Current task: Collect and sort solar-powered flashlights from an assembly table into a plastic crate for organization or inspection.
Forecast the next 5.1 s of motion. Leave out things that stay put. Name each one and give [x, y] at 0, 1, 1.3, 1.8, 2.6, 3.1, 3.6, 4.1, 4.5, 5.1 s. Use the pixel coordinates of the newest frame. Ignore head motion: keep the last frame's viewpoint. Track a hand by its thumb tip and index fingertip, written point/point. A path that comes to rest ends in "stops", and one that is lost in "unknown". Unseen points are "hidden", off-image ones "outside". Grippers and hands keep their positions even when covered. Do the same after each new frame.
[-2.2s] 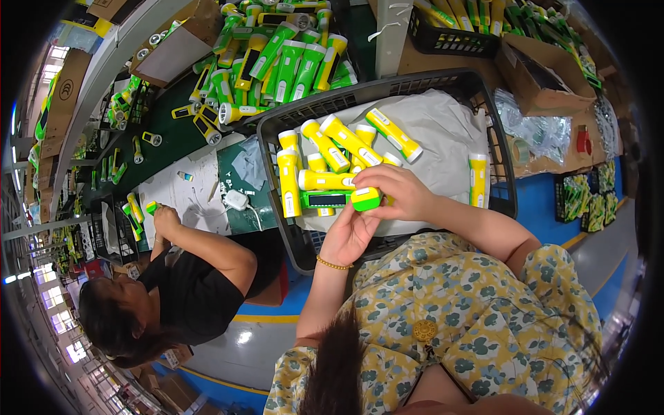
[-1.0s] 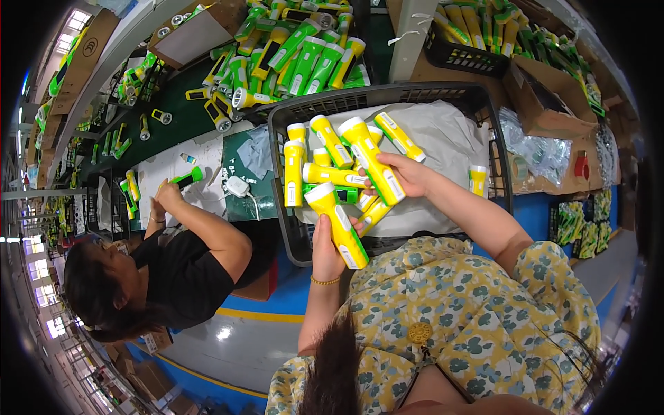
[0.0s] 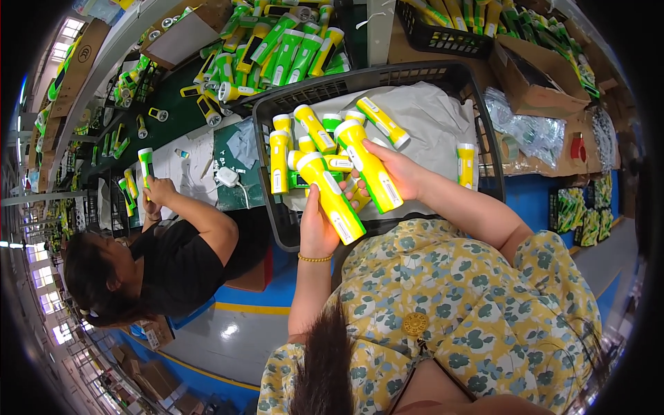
yellow-green solar flashlight: [331, 198] [326, 197] [329, 195] [333, 194] [329, 195] [334, 192] [337, 189] [340, 189] stops
yellow-green solar flashlight: [368, 166] [356, 183] [358, 183] [362, 185] [379, 191] [382, 182] [374, 177] stops
left hand: [309, 186]/[333, 178] [300, 186]/[331, 169] [305, 184]/[334, 168] [312, 185]/[335, 172] [308, 189]/[337, 181] [314, 189]/[343, 176] [343, 200]/[340, 174] [346, 197]/[344, 175] stops
right hand: [367, 141]/[350, 158] [357, 181]/[354, 164] [358, 172]/[358, 164] [359, 164]/[350, 167] [383, 179]/[358, 182] [384, 160]/[363, 175] [385, 159]/[361, 164] stops

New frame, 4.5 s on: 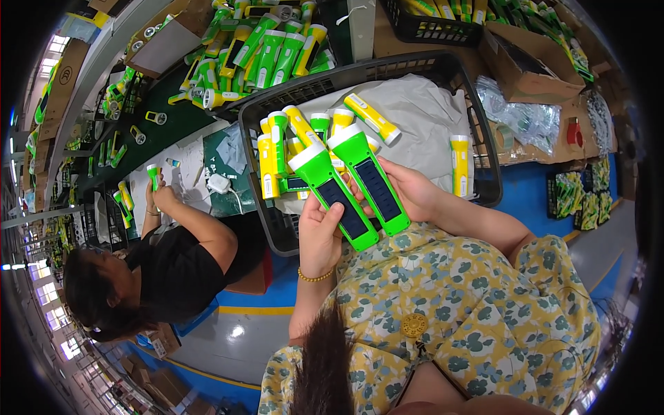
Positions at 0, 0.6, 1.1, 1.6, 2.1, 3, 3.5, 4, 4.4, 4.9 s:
yellow-green solar flashlight: [334, 198] [338, 195] [338, 194] [324, 204] [329, 222] [408, 177] [412, 158] stops
yellow-green solar flashlight: [369, 181] [371, 180] [383, 174] [443, 155] [409, 188] [427, 171] [431, 160] stops
yellow-green solar flashlight: [278, 143] [278, 143] [278, 143] [278, 143] [278, 143] [278, 143] [278, 143] [276, 146] [329, 168] [352, 175]
left hand: [342, 204]/[336, 179] [344, 200]/[340, 178] [346, 197]/[343, 176] [354, 210]/[330, 179] [349, 233]/[328, 190] [414, 175]/[411, 163] [304, 178]/[307, 173] [283, 169]/[260, 159] [340, 192]/[319, 171] [354, 207]/[336, 184]
right hand: [380, 157]/[350, 168] [382, 159]/[354, 168] [389, 148]/[367, 161] [417, 170]/[416, 133] [401, 195]/[397, 164] [421, 165]/[431, 145] [409, 190]/[406, 179] [400, 184]/[396, 173] [346, 147]/[329, 163] [358, 161]/[330, 171]

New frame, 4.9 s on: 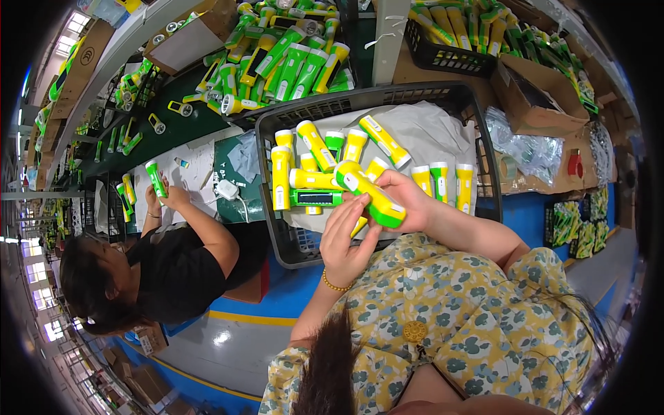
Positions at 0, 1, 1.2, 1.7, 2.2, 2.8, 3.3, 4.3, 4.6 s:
yellow-green solar flashlight: [369, 194] [395, 191] [390, 192] [392, 193] [389, 203] [388, 200] [388, 199] [383, 198] [390, 200]
yellow-green solar flashlight: [281, 178] [286, 172] [301, 186] [330, 195] [341, 204] [342, 203] [341, 204] [350, 210] [354, 208]
left hand: [371, 225]/[359, 201] [288, 196]/[272, 179] [302, 205]/[303, 184] [343, 224]/[331, 184] [321, 204]/[344, 189] [327, 193]/[349, 186] [325, 194]/[347, 187] [329, 198]/[359, 186] [338, 201]/[361, 187]
right hand: [376, 181]/[349, 189] [397, 167]/[366, 185] [395, 167]/[363, 186] [398, 163]/[374, 180] [391, 177]/[370, 188] [390, 178]/[371, 183] [388, 178]/[372, 185] [385, 189]/[380, 171] [393, 178]/[374, 182]

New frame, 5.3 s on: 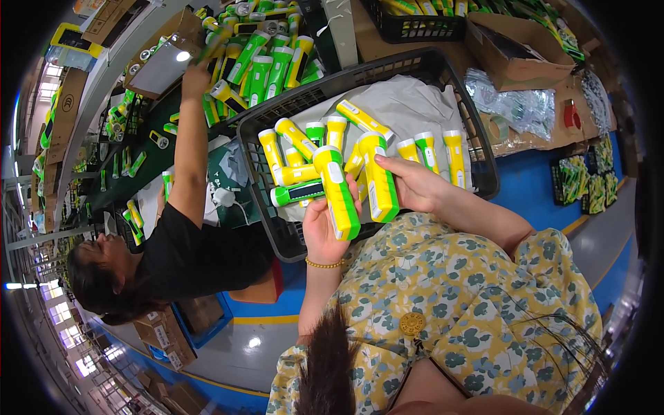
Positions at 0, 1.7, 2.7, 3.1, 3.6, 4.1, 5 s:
yellow-green solar flashlight: [378, 177] [377, 166] [385, 160] [386, 162] [449, 127] [497, 78] [409, 165]
yellow-green solar flashlight: [336, 193] [343, 186] [340, 187] [330, 196] [326, 205] [252, 239] [389, 170]
left hand: [322, 201]/[339, 173] [350, 199]/[342, 175] [346, 196]/[339, 175] [349, 201]/[330, 178] [358, 206]/[333, 184] [238, 260]/[220, 215] [384, 198]/[379, 186]
right hand: [380, 156]/[364, 162] [392, 147]/[366, 157] [384, 158]/[378, 140] [377, 170]/[375, 142] [439, 139]/[433, 87] [502, 85]/[481, 56] [375, 134]/[373, 115]

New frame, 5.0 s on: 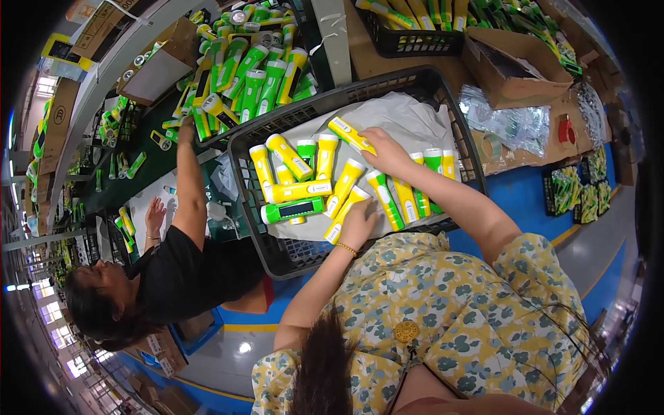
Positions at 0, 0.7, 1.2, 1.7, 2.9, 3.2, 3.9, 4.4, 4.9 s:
yellow-green solar flashlight: [354, 138] [368, 148] [382, 167] [384, 205] [357, 199] [354, 203] [361, 207] [372, 207] [369, 203]
yellow-green solar flashlight: [347, 215] [344, 203] [318, 222] [319, 220] [320, 226] [323, 224] [330, 220] [319, 220] [327, 216]
left hand: [373, 215]/[368, 203] [354, 219]/[340, 208] [324, 215]/[322, 206] [301, 207]/[320, 198] [296, 211]/[326, 200] [295, 211]/[328, 197] [312, 213]/[329, 195] [294, 212]/[325, 199] [312, 217]/[326, 196]
right hand: [365, 152]/[363, 133] [374, 148]/[362, 146] [405, 179]/[383, 156] [385, 171]/[358, 182] [358, 196]/[347, 175] [351, 203]/[349, 174] [361, 189]/[344, 198] [372, 194]/[350, 202] [371, 181]/[352, 192]

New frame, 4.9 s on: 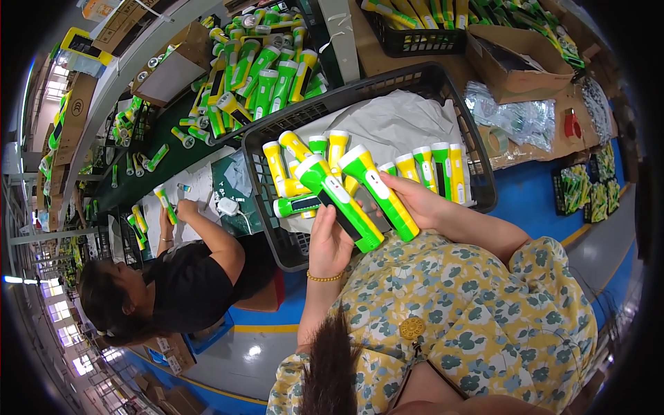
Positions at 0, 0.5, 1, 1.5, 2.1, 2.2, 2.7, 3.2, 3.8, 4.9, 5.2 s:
yellow-green solar flashlight: [380, 194] [375, 193] [375, 190] [492, 146] [426, 168] [431, 171] [429, 170] stops
yellow-green solar flashlight: [339, 203] [345, 204] [344, 204] [316, 217] [331, 227] [333, 225] [379, 202] [383, 202] [383, 202] hidden hidden
yellow-green solar flashlight: [351, 180] [351, 180] [351, 180] [351, 180] [351, 180] [351, 180] [351, 180] [353, 182] [347, 171] [381, 205] [379, 202]
yellow-green solar flashlight: [301, 204] [301, 204] [301, 204] [301, 204] [301, 204] [301, 204] [301, 204] [301, 204] [301, 204] [296, 212] [309, 225]
left hand: [325, 207]/[338, 187] [352, 218]/[336, 187] [349, 213]/[335, 186] [348, 220]/[327, 193] [347, 222]/[334, 204] [348, 220]/[336, 202] [387, 192]/[377, 182] [363, 214]/[356, 203] [365, 214]/[361, 210] [297, 226]/[291, 210] [288, 227]/[310, 199]
right hand: [382, 172]/[363, 183] [385, 171]/[362, 177] [388, 161]/[364, 175] [521, 144]/[481, 108] [421, 173]/[429, 154] [426, 173]/[436, 155] [405, 168]/[405, 149] [368, 172]/[358, 157] [358, 169]/[346, 141] [377, 176]/[357, 195] [377, 172]/[360, 190]

